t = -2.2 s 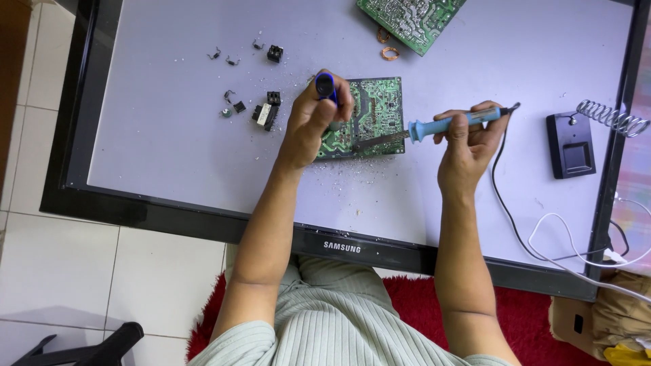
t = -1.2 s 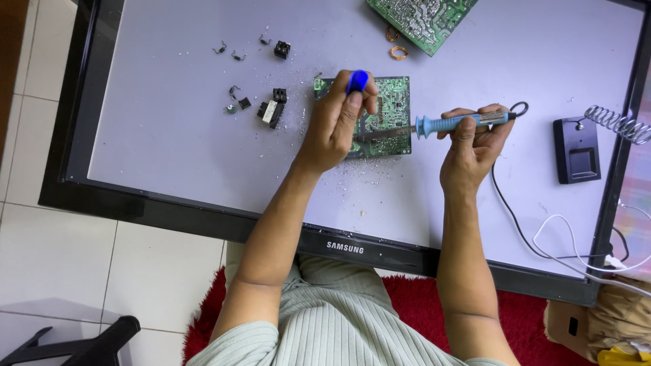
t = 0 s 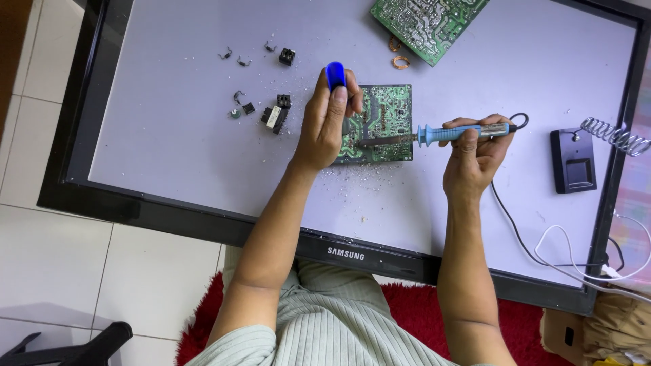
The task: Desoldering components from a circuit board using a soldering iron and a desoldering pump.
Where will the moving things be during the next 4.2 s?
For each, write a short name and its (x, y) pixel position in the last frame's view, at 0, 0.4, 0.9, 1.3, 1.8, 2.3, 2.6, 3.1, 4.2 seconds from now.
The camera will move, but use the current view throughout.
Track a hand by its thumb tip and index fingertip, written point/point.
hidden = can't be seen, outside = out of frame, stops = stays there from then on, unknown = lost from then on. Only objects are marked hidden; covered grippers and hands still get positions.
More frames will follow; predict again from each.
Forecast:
light blue soldering iron: (435, 135) (436, 136) (443, 127) (440, 132) (434, 137) (414, 115) (425, 111) (443, 108) (427, 120)
right hand: (473, 129)/(483, 126) (471, 130)/(482, 126) (480, 127)/(492, 128) (474, 130)/(486, 127) (460, 137)/(484, 134) (414, 107)/(447, 99) (442, 92)/(507, 68) (468, 91)/(489, 95) (444, 105)/(471, 98)

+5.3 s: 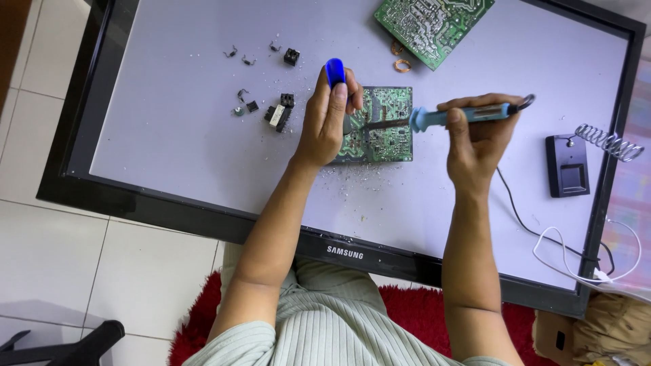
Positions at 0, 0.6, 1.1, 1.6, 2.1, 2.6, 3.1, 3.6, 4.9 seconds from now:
light blue soldering iron: (433, 119) (428, 126) (427, 120) (422, 113) (414, 116) (436, 121) (445, 122) (437, 119) (435, 120)
blue desoldering pump: (337, 83) (335, 83) (336, 83) (337, 83) (333, 81) (338, 86) (359, 98) (337, 94) (347, 86)
left hand: (343, 87)/(356, 93) (340, 86)/(353, 92) (341, 86)/(354, 92) (340, 86)/(355, 93) (338, 83)/(351, 90) (362, 96)/(355, 80) (378, 103)/(377, 97) (352, 102)/(356, 100) (355, 89)/(370, 94)
right hand: (456, 110)/(481, 102) (448, 119)/(472, 111) (442, 111)/(481, 86) (434, 95)/(461, 85) (424, 100)/(447, 98) (464, 104)/(477, 111) (473, 104)/(487, 107) (463, 104)/(478, 104) (455, 108)/(479, 105)

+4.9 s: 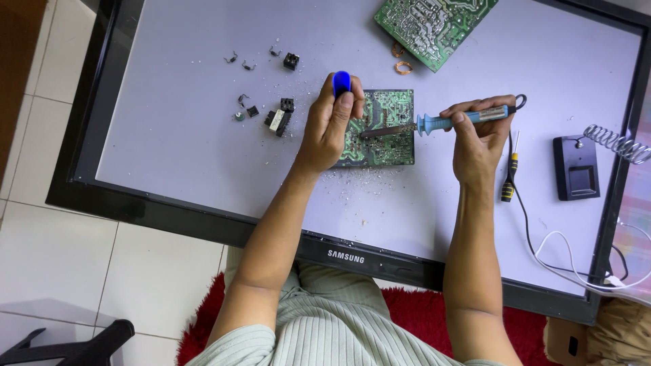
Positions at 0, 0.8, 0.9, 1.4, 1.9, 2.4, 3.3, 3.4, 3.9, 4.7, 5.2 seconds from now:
light blue soldering iron: (435, 124) (436, 121) (435, 120) (435, 125) (434, 125) (435, 124) (438, 124) (438, 123) (438, 124) (410, 106) (408, 114)
blue desoldering pump: (343, 94) (331, 96) (331, 94) (336, 95) (332, 93) (333, 93) (330, 93) (329, 92) (329, 92) (329, 91) (323, 87)
left hand: (350, 96)/(366, 101) (354, 101)/(354, 95) (355, 100)/(354, 93) (356, 100)/(355, 94) (354, 98)/(352, 93) (354, 99)/(352, 94) (354, 97)/(351, 93) (353, 96)/(351, 93) (353, 95)/(350, 92) (351, 94)/(346, 91) (346, 89)/(337, 78)
right hand: (456, 113)/(480, 109) (467, 103)/(480, 102) (466, 103)/(481, 102) (457, 108)/(480, 110) (455, 113)/(477, 110) (456, 111)/(477, 108) (469, 104)/(483, 106) (467, 105)/(481, 106) (460, 105)/(479, 109) (408, 90)/(430, 85) (403, 104)/(420, 96)

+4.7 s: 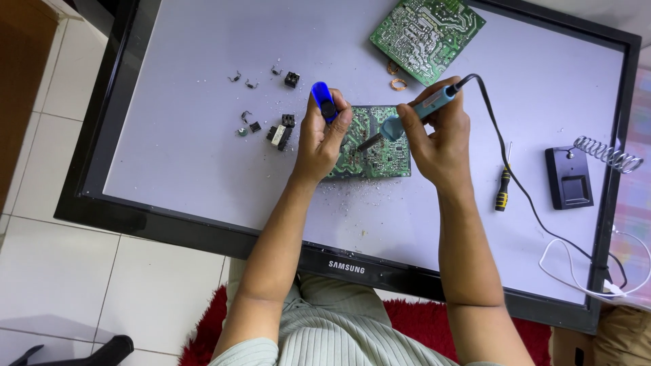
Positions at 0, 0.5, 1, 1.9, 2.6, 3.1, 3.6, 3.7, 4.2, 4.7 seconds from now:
light blue soldering iron: (405, 121) (402, 129) (428, 128) (438, 140) (433, 145) (430, 147) (427, 154) (426, 154) (423, 155) (435, 157)
blue desoldering pump: (328, 108) (322, 104) (326, 105) (361, 122) (331, 126) (344, 111) (326, 113) (321, 111) (326, 108) (329, 110)
left hand: (348, 110)/(344, 107) (344, 106)/(335, 96) (348, 107)/(341, 97) (377, 129)/(377, 123) (322, 116)/(343, 143) (349, 114)/(366, 116) (331, 112)/(346, 111) (333, 110)/(341, 107) (342, 107)/(345, 102) (348, 110)/(349, 105)
right hand: (402, 106)/(423, 101) (398, 119)/(413, 112) (449, 108)/(460, 113) (462, 126)/(472, 130) (451, 131)/(463, 134) (444, 135)/(460, 136) (431, 148)/(448, 150) (430, 150)/(447, 151) (429, 156)/(448, 154) (452, 166)/(464, 160)

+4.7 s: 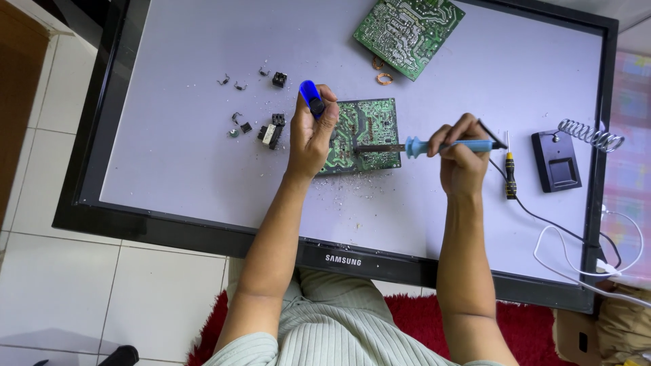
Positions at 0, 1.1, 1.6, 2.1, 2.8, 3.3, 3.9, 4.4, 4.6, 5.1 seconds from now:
light blue soldering iron: (423, 147) (425, 144) (421, 136) (420, 137) (421, 137) (418, 136) (413, 137) (396, 129) (385, 126) (410, 122)
left hand: (334, 105)/(335, 100) (337, 106)/(335, 100) (334, 105)/(332, 100) (332, 104)/(330, 99) (330, 103)/(329, 97) (330, 101)/(328, 96) (332, 104)/(330, 96) (336, 107)/(333, 95) (331, 105)/(325, 90) (340, 106)/(334, 91)
right hand: (441, 154)/(451, 148) (449, 128)/(454, 123) (444, 122)/(450, 118) (445, 123)/(450, 118) (444, 124)/(453, 122) (442, 124)/(451, 123) (425, 123)/(442, 126) (392, 119)/(405, 119) (377, 118)/(379, 122) (421, 98)/(430, 103)

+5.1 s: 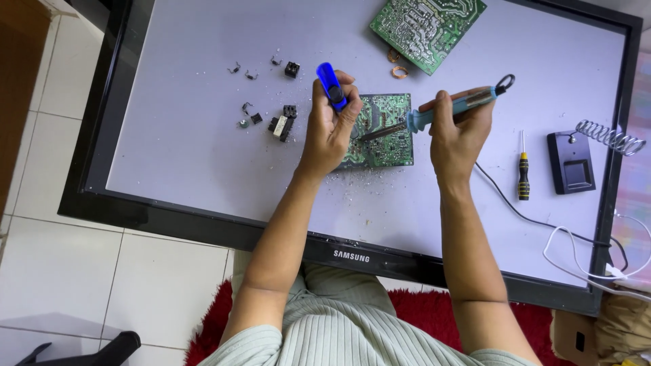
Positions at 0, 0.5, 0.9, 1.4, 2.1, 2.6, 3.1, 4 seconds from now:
light blue soldering iron: (427, 117) (438, 130) (443, 131) (441, 134) (433, 131) (429, 135) (424, 143) (435, 127)
blue desoldering pump: (336, 94) (346, 97) (360, 105) (338, 99) (347, 105) (343, 95) (333, 98) (338, 98)
left hand: (357, 98)/(352, 83) (367, 102)/(364, 89) (377, 111)/(376, 105) (351, 106)/(357, 99) (348, 107)/(365, 124) (348, 98)/(367, 101) (347, 98)/(355, 95) (358, 104)/(359, 98)
right hand: (441, 93)/(449, 98) (452, 114)/(464, 112) (460, 116)/(470, 115) (463, 114)/(472, 113) (448, 120)/(462, 116) (438, 131)/(451, 130) (434, 154)/(439, 152) (463, 106)/(463, 114)

